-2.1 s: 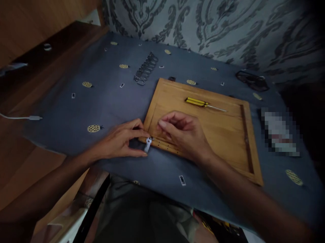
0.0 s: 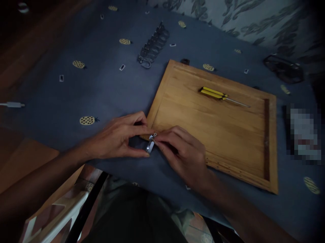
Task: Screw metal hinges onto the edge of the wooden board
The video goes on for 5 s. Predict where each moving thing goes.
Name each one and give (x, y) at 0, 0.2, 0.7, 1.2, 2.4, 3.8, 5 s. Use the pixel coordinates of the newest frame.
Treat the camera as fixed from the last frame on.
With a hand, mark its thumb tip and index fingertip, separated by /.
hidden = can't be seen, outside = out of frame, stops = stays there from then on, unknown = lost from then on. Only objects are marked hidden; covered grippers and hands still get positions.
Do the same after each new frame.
right hand: (155, 139)/(152, 144) (155, 139)/(150, 143) (162, 143)/(151, 142) (158, 145)/(149, 146) (157, 143)/(153, 142) (158, 143)/(152, 144) (162, 140)/(154, 136)

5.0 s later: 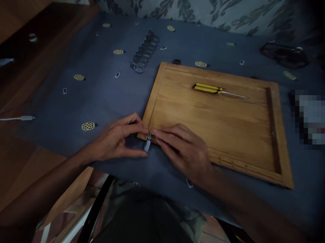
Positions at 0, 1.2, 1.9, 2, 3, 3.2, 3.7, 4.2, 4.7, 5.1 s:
yellow and black screwdriver: (220, 91) (220, 91) (220, 91) (220, 91) (222, 95) (201, 106) (203, 109) (214, 115) (207, 125) (198, 122)
right hand: (159, 139)/(150, 135) (154, 139)/(146, 140) (154, 135)/(147, 137) (154, 135)/(148, 135) (211, 93)/(211, 86) (202, 103)/(198, 96) (202, 103)/(200, 93) (211, 115)/(215, 108) (192, 129)/(205, 114) (184, 128)/(194, 117)

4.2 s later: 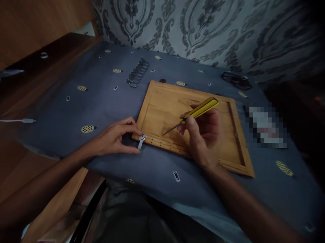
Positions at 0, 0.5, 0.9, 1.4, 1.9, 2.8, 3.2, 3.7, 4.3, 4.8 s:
yellow and black screwdriver: (189, 117) (180, 119) (174, 118) (173, 118) (173, 119) (168, 114) (163, 113) (165, 110) (172, 120) (171, 118)
right hand: (186, 117)/(189, 113) (172, 124)/(179, 113) (167, 125)/(173, 116) (165, 125)/(171, 114) (165, 124)/(172, 113) (159, 121)/(166, 113) (146, 125)/(167, 118) (153, 118)/(159, 116) (159, 125)/(167, 128) (159, 123)/(165, 123)

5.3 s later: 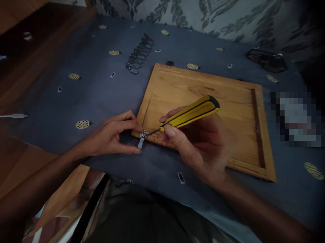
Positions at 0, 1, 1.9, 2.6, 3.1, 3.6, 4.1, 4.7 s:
yellow and black screwdriver: (180, 119) (178, 122) (171, 119) (186, 126) (183, 130) stops
right hand: (161, 129)/(171, 127) (155, 132)/(170, 133) (152, 122)/(154, 119) (169, 112)/(172, 114) (159, 139)/(153, 135) (156, 147)/(146, 139) stops

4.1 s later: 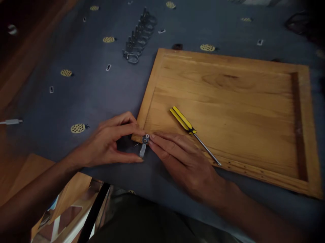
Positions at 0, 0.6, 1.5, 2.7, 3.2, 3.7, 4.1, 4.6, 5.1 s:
tiny metal screw: (136, 145) (136, 145) hidden hidden (142, 138) stops
left hand: (143, 156)/(149, 137) (141, 156)/(145, 135) (127, 143)/(129, 147) (142, 137)/(135, 140) (140, 138)/(141, 140) (145, 139)/(144, 141) (142, 139)/(143, 140) (141, 140)/(143, 141) (143, 138)/(141, 141)

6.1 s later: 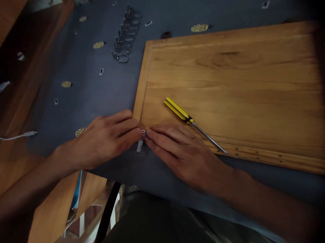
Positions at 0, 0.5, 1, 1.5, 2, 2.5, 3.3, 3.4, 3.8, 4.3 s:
left hand: (140, 134)/(133, 142) (144, 137)/(140, 140) (140, 136)/(142, 137) (143, 137)/(143, 138) (143, 138)/(141, 138) (134, 144)/(143, 129) (137, 139)/(146, 135) stops

